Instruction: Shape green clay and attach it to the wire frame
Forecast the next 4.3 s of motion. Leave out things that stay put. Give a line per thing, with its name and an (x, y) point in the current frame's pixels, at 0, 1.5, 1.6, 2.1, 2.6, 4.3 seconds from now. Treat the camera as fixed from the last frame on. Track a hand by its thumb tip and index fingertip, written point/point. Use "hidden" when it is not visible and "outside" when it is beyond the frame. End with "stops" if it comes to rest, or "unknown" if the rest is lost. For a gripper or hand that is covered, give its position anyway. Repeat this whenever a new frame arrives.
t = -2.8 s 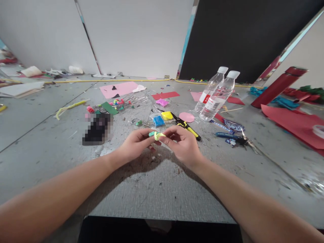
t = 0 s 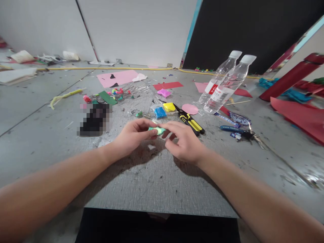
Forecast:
green clay lump: (158, 131) (160, 132) (158, 132) (158, 134) (160, 135) (153, 135)
left hand: (158, 132)/(157, 127) (159, 136)/(161, 132) (159, 137)/(157, 134) (161, 138)/(159, 131) (162, 140)/(164, 134) unknown
right hand: (163, 138)/(155, 130) (163, 129)/(171, 140) (162, 129)/(165, 136) (154, 139)/(154, 137) (166, 136)/(161, 133) (156, 137)/(150, 124)

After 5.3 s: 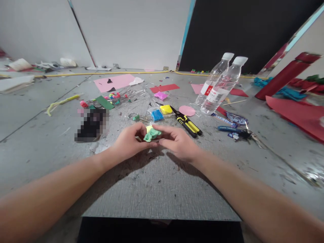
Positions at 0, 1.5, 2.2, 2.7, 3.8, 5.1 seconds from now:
green clay lump: (151, 135) (157, 138) (154, 134) (159, 137) stops
left hand: (156, 145)/(146, 136) (152, 142)/(165, 135) (155, 136)/(150, 145) (155, 139)/(159, 140) (156, 143)/(157, 143) (154, 143)/(159, 142)
right hand: (156, 140)/(149, 130) (154, 132)/(154, 135) (152, 145)/(147, 132) (155, 137)/(155, 135) (154, 142)/(162, 146) (153, 141)/(165, 148)

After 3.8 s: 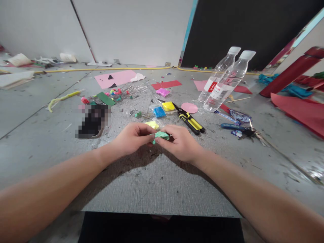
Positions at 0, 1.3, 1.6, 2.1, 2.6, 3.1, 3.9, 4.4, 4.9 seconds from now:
green clay lump: (161, 136) (161, 134) (161, 136) (159, 136) (161, 131) (154, 137) (156, 133) (156, 133) (161, 133)
left hand: (158, 139)/(159, 139) (156, 140)/(161, 138) (160, 138)/(159, 140) (155, 135)/(157, 134) (158, 136)/(163, 131) (159, 142)/(156, 139) (154, 131)/(157, 138) (157, 134)/(160, 133) (151, 142)/(166, 131)
right hand: (156, 138)/(164, 143) (156, 138)/(167, 144) (159, 141)/(167, 144) (162, 135)/(165, 142) (157, 134)/(165, 139) (159, 151)/(156, 149) (161, 133)/(161, 139) (156, 139)/(149, 134) (161, 130)/(156, 134)

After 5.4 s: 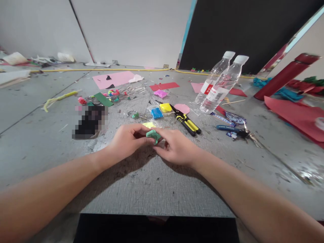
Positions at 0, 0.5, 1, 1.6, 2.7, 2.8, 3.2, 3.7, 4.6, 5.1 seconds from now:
left hand: (155, 140)/(154, 137) (153, 130)/(153, 142) (154, 136)/(157, 136) (151, 137)/(158, 123) (154, 141)/(160, 130) (154, 139)/(157, 131) (149, 134)/(157, 132) (156, 137)/(163, 134) (155, 135)/(158, 142) (152, 133)/(153, 135)
right hand: (156, 148)/(148, 138) (156, 135)/(160, 143) (156, 139)/(149, 135) (155, 132)/(155, 127) (159, 136)/(156, 132) (157, 141)/(149, 133) (150, 144)/(147, 135) (159, 138)/(160, 140) (158, 135)/(158, 134) (153, 144)/(153, 135)

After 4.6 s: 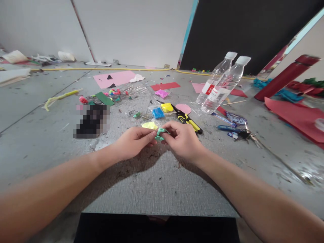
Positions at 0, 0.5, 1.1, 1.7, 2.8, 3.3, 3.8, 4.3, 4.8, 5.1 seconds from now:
green clay lump: (160, 134) (156, 131) (160, 133) (156, 136) (153, 136) (160, 137) (156, 134) (160, 136) (156, 134) (157, 135)
left hand: (157, 134)/(160, 141) (154, 132)/(155, 134) (156, 141)/(166, 141) (156, 136)/(157, 137) (151, 135)/(155, 137) (157, 137)/(157, 135) (150, 136)/(150, 139) (154, 139)/(155, 143) (153, 133)/(148, 141) (152, 140)/(155, 147)
right hand: (160, 134)/(160, 134) (155, 143)/(155, 134) (162, 134)/(164, 141) (153, 149)/(154, 146) (152, 137)/(148, 136) (160, 135)/(155, 134) (154, 141)/(151, 131) (161, 135)/(153, 133) (154, 146)/(148, 129) (153, 140)/(155, 140)

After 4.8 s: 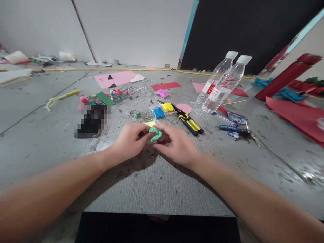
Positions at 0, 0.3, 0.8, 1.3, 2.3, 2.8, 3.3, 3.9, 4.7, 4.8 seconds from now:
green clay lump: (156, 134) (157, 135) (158, 134) (157, 134) (155, 134) (160, 139) (153, 133) (157, 135) (158, 137) (159, 136)
left hand: (153, 133)/(148, 141) (152, 140)/(156, 147) (158, 134)/(156, 141) (153, 138)/(155, 142) (157, 137)/(148, 145) (160, 135)/(157, 143) (154, 135)/(159, 136) (159, 140)/(157, 144) (156, 142)/(161, 145) (154, 145)/(162, 146)
right hand: (155, 145)/(149, 129) (153, 140)/(156, 139) (160, 141)/(158, 144) (153, 142)/(154, 133) (152, 146)/(148, 133) (159, 139)/(150, 140) (154, 140)/(151, 124) (161, 140)/(162, 145) (154, 144)/(155, 133) (155, 141)/(156, 140)

